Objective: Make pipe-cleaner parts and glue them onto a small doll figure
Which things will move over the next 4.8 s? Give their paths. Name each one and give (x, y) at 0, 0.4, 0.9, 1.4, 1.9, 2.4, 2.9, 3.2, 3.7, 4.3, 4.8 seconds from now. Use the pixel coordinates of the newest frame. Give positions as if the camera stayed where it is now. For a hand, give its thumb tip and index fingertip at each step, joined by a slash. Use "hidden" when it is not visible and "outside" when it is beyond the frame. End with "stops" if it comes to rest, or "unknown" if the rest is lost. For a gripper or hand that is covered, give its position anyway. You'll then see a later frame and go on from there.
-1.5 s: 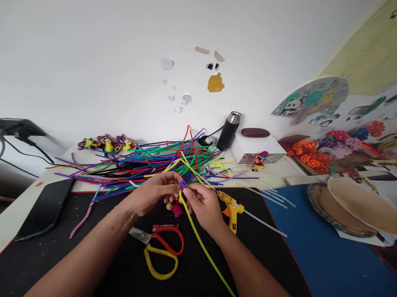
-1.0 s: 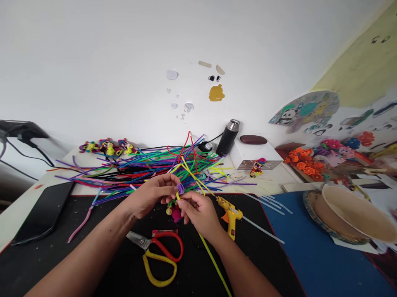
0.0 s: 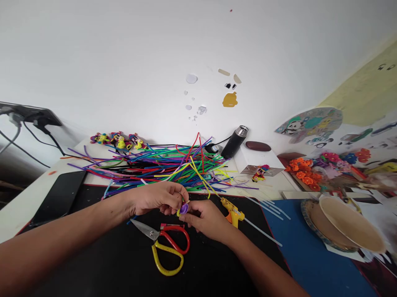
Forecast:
purple and yellow pipe-cleaner piece: (183, 210) (184, 218) (187, 221) (186, 217) (185, 209) (189, 204) (191, 205) (191, 206) (188, 209) (187, 235) (186, 226)
left hand: (179, 210)/(187, 202) (175, 219)/(186, 209) (178, 224)/(185, 213) (181, 219)/(186, 208) (182, 211)/(187, 201) (184, 208)/(188, 197) (187, 209)/(190, 197) (188, 207)/(190, 196) (188, 212)/(189, 201) (180, 236)/(192, 223) (181, 227)/(187, 217)
right hand: (178, 217)/(181, 221) (186, 219)/(189, 221) (187, 215)/(191, 215) (187, 208)/(190, 214) (186, 219)/(184, 219) (192, 216)/(195, 213) (189, 216)/(188, 218) (187, 219)/(186, 224) (186, 221)/(187, 227) (182, 235)/(186, 237) (187, 218)/(189, 223)

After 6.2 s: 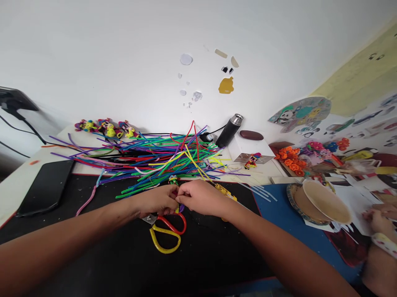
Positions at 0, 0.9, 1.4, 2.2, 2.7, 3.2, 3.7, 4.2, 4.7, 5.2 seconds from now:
purple and yellow pipe-cleaner piece: (179, 208) (175, 203) (179, 220) (178, 205) (177, 205) (179, 206) (180, 195) (184, 192) (184, 188) (186, 182)
left hand: (173, 210)/(180, 201) (170, 205)/(178, 197) (174, 223)/(185, 208) (176, 208)/(180, 198) (172, 207)/(178, 194) (172, 207)/(180, 195) (178, 198)/(182, 186) (183, 194)/(185, 181) (183, 189)/(185, 177) (184, 183)/(186, 171)
right hand: (179, 199)/(182, 205) (178, 220)/(177, 226) (181, 220)/(184, 224) (178, 212)/(183, 210) (179, 219)/(174, 216) (174, 229)/(167, 228) (186, 215)/(184, 218) (186, 197)/(185, 198) (184, 189)/(182, 193) (183, 184)/(184, 185)

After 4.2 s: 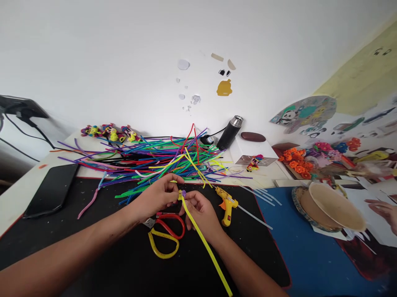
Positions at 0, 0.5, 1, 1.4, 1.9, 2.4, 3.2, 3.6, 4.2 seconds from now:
purple and yellow pipe-cleaner piece: (182, 195) (182, 191) (184, 185) (183, 176) (193, 177) (195, 177) stops
left hand: (181, 198)/(183, 184) (181, 193)/(183, 180) (182, 186)/(184, 174) (181, 178)/(183, 167) (194, 169)/(192, 171) (194, 179)/(194, 177) (198, 178)/(193, 176) stops
right hand: (183, 200)/(184, 201) (181, 192)/(180, 197) (180, 187)/(182, 188) (181, 178)/(183, 183) (192, 179)/(192, 184) (194, 180)/(194, 185) stops

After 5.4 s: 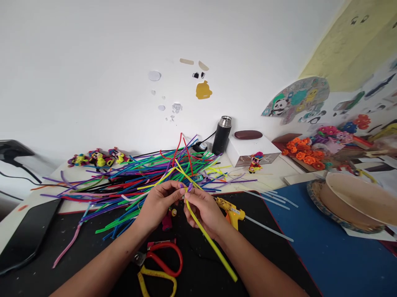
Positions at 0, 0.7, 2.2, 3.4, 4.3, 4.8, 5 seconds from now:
purple and yellow pipe-cleaner piece: (186, 189) (185, 190) (171, 216) (165, 204) (172, 243) (170, 224) (168, 217)
left hand: (187, 188)/(185, 190) (184, 188)/(182, 191) (170, 218)/(168, 223) (167, 201)/(165, 204) (169, 248)/(166, 249) (168, 224)/(164, 227) (166, 218)/(163, 220)
right hand: (185, 192)/(184, 198) (183, 194)/(184, 203) (175, 211)/(181, 217) (173, 215)/(170, 221) (174, 238)/(178, 237) (174, 227)/(176, 229) (173, 225)/(174, 227)

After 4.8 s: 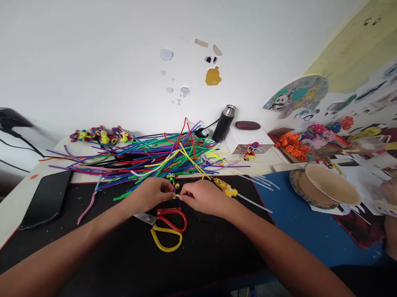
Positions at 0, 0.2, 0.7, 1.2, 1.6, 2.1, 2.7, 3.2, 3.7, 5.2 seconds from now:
purple and yellow pipe-cleaner piece: (177, 196) (176, 190) (177, 190) (178, 216) (172, 213) (169, 203) (172, 213) (176, 221) (175, 213) (173, 201)
left hand: (175, 195)/(171, 198) (175, 190)/(171, 192) (176, 188)/(173, 194) (179, 217)/(175, 220) (174, 213)/(168, 218) (169, 201)/(164, 205) (172, 212)/(167, 215) (172, 226)/(171, 228) (174, 215)/(172, 221) (175, 201)/(171, 201)
right hand: (181, 198)/(182, 199) (180, 196)/(180, 198) (176, 197)/(179, 203) (174, 213)/(178, 214) (176, 209)/(177, 210) (176, 209)/(179, 210) (174, 216)/(176, 221) (177, 216)/(177, 219) (176, 217)/(176, 215) (177, 206)/(176, 210)

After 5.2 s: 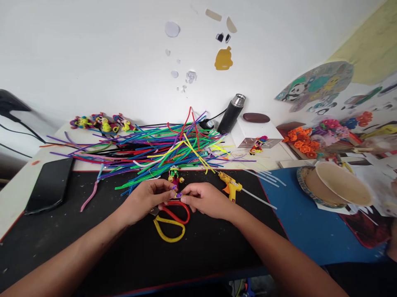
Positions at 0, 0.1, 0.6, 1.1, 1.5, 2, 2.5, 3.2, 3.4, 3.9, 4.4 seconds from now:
purple and yellow pipe-cleaner piece: (177, 194) (177, 193) (179, 190) (183, 201) (183, 202) (181, 197) (177, 191) (180, 200) stops
left hand: (180, 194)/(175, 193) (179, 193)/(175, 193) (182, 188)/(177, 192) (186, 199)/(179, 205) (186, 205)/(181, 208) (185, 200)/(179, 201) (181, 190)/(175, 194) (183, 196)/(180, 202) (183, 197)/(181, 204) (184, 199)/(182, 203) (184, 197)/(182, 197)
right hand: (181, 199)/(179, 202) (182, 198)/(181, 203) (182, 197)/(184, 202) (180, 203)/(184, 206) (182, 201)/(183, 204) (185, 197)/(182, 199) (183, 198)/(180, 199) (182, 202)/(182, 210) (183, 201)/(183, 203) stops

